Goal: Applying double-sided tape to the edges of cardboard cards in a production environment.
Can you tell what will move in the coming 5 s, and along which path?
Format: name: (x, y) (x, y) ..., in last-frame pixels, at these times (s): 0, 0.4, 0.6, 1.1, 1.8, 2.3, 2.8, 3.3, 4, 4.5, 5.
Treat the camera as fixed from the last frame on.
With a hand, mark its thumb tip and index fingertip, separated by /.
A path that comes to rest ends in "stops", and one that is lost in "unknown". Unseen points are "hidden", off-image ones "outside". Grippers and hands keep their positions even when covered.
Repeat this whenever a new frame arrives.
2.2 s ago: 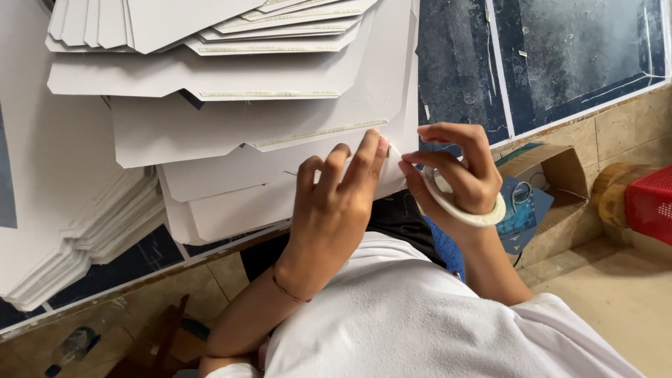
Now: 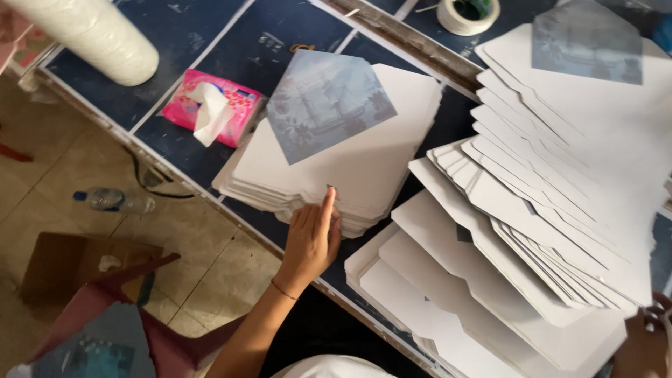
white double-sided tape roll: hidden (657, 348) (658, 351) (656, 354) (652, 353) outside outside outside outside outside outside
small dark cutter blade: (331, 188) (332, 186) (332, 187) (334, 188) (334, 187) (338, 200) (389, 202) (469, 249) (450, 248) (450, 244) (473, 258)
fanned stack of white cardboard cards: (520, 215) (520, 215) (520, 215) (520, 215) (520, 215) (520, 215) (509, 252) (498, 260) stops
left hand: (339, 219)/(334, 190) (336, 219)/(332, 192) (337, 219)/(333, 192) (337, 220)/(335, 192) (338, 220)/(336, 192) (362, 247)/(336, 200) (398, 259)/(381, 201) (458, 314)/(474, 256) (445, 337)/(454, 251) (441, 341)/(456, 247) (482, 361)/(476, 262)

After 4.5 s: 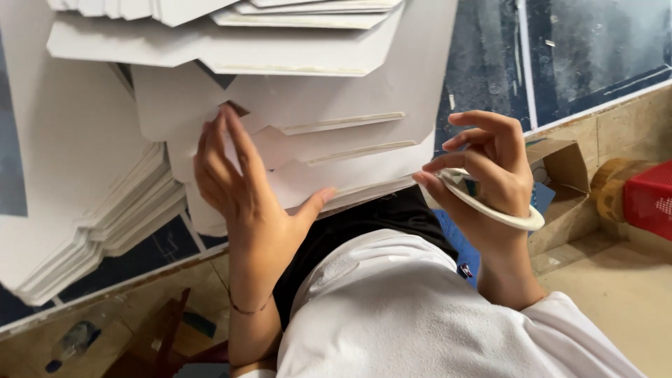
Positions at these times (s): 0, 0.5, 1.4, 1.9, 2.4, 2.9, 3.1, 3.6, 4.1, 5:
white double-sided tape roll: (491, 200) (496, 190) (479, 169) (478, 199) (414, 225) (409, 234) (416, 235) (516, 200) (498, 191) (487, 191)
small dark cutter blade: (235, 108) (253, 106) (369, 145) (403, 137) (233, 116) (236, 111) (261, 92) (262, 99) (270, 80) (394, 149)
left hand: (342, 189)/(230, 113) (378, 175)/(255, 110) (350, 162)/(375, 142) (398, 143)/(402, 122) (330, 175)/(237, 119) (336, 189)/(232, 119) (337, 188)/(249, 102) (330, 190)/(261, 101) (377, 179)/(281, 87) (372, 166)/(399, 144)
right hand: (415, 171)/(428, 168) (421, 161)/(442, 159) (418, 138)/(423, 136) (419, 165)/(423, 163) (341, 195)/(342, 197) (334, 203)/(336, 195) (340, 212)/(334, 196) (437, 161)/(450, 160) (422, 159)/(446, 163) (425, 149)/(428, 148)

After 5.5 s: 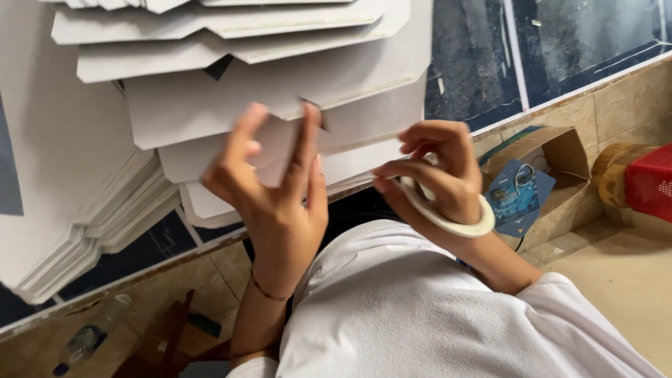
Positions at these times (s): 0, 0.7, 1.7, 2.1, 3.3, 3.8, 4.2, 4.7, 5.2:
white double-sided tape roll: (447, 205) (425, 202) (488, 165) (472, 156) (419, 203) (483, 165) (507, 181) (472, 153) (469, 182)
small dark cutter blade: (314, 112) (255, 96) (351, 65) (382, 115) (239, 102) (246, 107) (326, 105) (360, 135) (387, 126)
left hand: (308, 155)/(305, 118) (324, 177)/(250, 101) (295, 105)/(350, 70) (366, 133)/(385, 112) (323, 176)/(233, 107) (340, 170)/(244, 111) (308, 159)/(322, 109) (337, 162)/(366, 132) (371, 147)/(393, 125)
right hand: (376, 174)/(380, 167) (351, 178)/(367, 163) (408, 127)/(429, 124) (410, 116)/(411, 118) (347, 176)/(347, 153) (408, 144)/(429, 148) (424, 140)/(448, 146) (406, 123)/(409, 121) (413, 143)/(412, 142)

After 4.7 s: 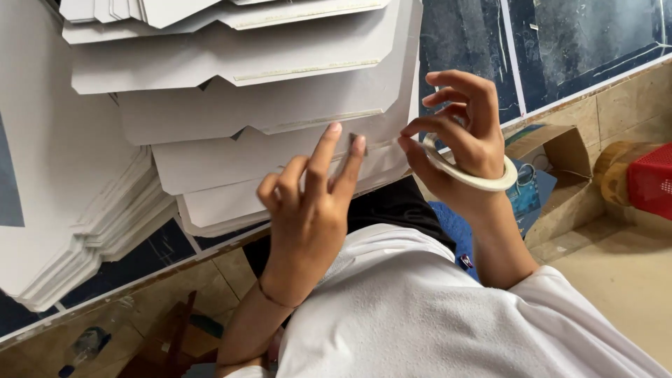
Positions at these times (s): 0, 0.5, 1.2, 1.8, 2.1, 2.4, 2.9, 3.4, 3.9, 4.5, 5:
white double-sided tape roll: (469, 163) (466, 192) (406, 224) (464, 206) (478, 190) (495, 200) (481, 170) (473, 206) (398, 221) (474, 196) (493, 190)
small dark cutter blade: (358, 144) (385, 135) (228, 115) (240, 120) (259, 118) (320, 115) (368, 139) (393, 132) (241, 117) (237, 117) (312, 106)
left hand: (335, 170)/(364, 141) (369, 156)/(391, 135) (312, 170)/(222, 127) (327, 183)/(235, 125) (327, 183)/(257, 124) (362, 176)/(317, 124) (331, 152)/(362, 128) (369, 149)/(394, 130) (313, 177)/(235, 124) (327, 188)/(231, 121) (397, 178)/(309, 114)
right hand: (403, 132)/(407, 130) (410, 153)/(410, 152) (339, 196)/(340, 195) (383, 173)/(396, 160) (408, 157)/(422, 158) (415, 160)/(435, 161) (407, 135)/(419, 136) (413, 166)/(420, 164) (323, 196)/(327, 195) (394, 164)/(411, 163) (413, 158)/(435, 158)

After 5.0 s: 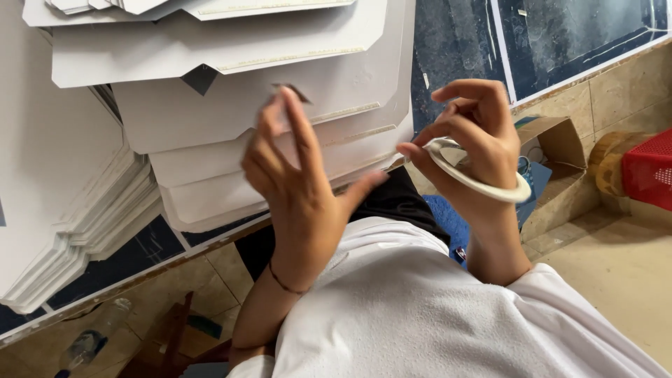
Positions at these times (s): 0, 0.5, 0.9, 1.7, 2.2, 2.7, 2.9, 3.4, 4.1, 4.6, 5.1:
white double-sided tape roll: (479, 172) (466, 149) (453, 162) (381, 204) (462, 178) (467, 165) (489, 180) (454, 146) (472, 171) (479, 193) (426, 225)
small dark cutter blade: (293, 92) (346, 115) (375, 114) (244, 111) (256, 109) (327, 88) (338, 104) (349, 126) (362, 122) (302, 130) (221, 141)
left hand: (384, 165)/(289, 100) (319, 133)/(343, 109) (360, 136)/(380, 109) (287, 172)/(237, 118) (301, 179)/(251, 115) (368, 159)/(323, 95) (287, 139)/(332, 107) (332, 147)/(352, 121) (346, 150)/(361, 118) (356, 140)/(356, 141) (238, 177)/(219, 148)
right hand: (398, 143)/(420, 142) (393, 117)/(401, 118) (392, 129)/(395, 133) (303, 182)/(307, 182) (379, 152)/(398, 152) (393, 141)/(412, 145) (407, 137)/(425, 141) (386, 117)/(389, 117) (397, 133)/(400, 131) (407, 150)/(408, 150) (344, 189)/(345, 184)

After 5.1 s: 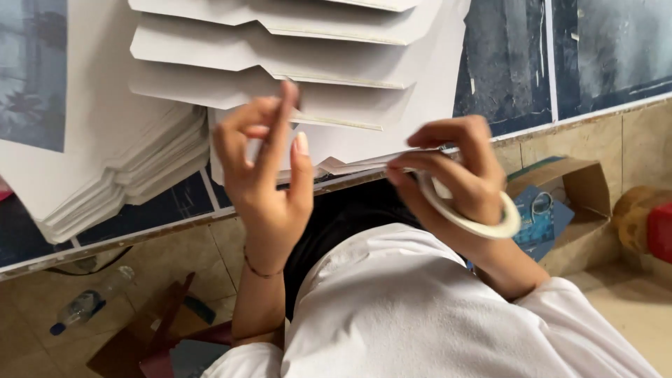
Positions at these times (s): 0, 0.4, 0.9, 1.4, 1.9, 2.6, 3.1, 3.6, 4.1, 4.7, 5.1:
white double-sided tape roll: (469, 206) (426, 186) (441, 187) (515, 162) (529, 176) (496, 166) (480, 194) (433, 195) (420, 191) (507, 169) (512, 165)
small dark cutter blade: (293, 93) (298, 74) (303, 66) (302, 65) (413, 77) (417, 110) (339, 89) (279, 63) (292, 69) (300, 69) (360, 74)
left hand: (296, 135)/(295, 95) (335, 147)/(297, 74) (351, 153)/(299, 68) (358, 156)/(304, 64) (404, 135)/(408, 75) (391, 130)/(418, 109) (329, 131)/(334, 93) (338, 149)/(275, 65) (340, 153)/(284, 68) (349, 160)/(300, 68) (409, 153)/(362, 69)
right hand: (394, 162)/(395, 157) (365, 157)/(366, 152) (379, 149)/(376, 131) (446, 133)/(462, 136) (454, 130)/(475, 134) (441, 122)/(441, 126) (412, 160)/(416, 154) (361, 158)/(367, 161) (354, 155)/(359, 158) (436, 133)/(448, 134) (440, 130)/(457, 134)

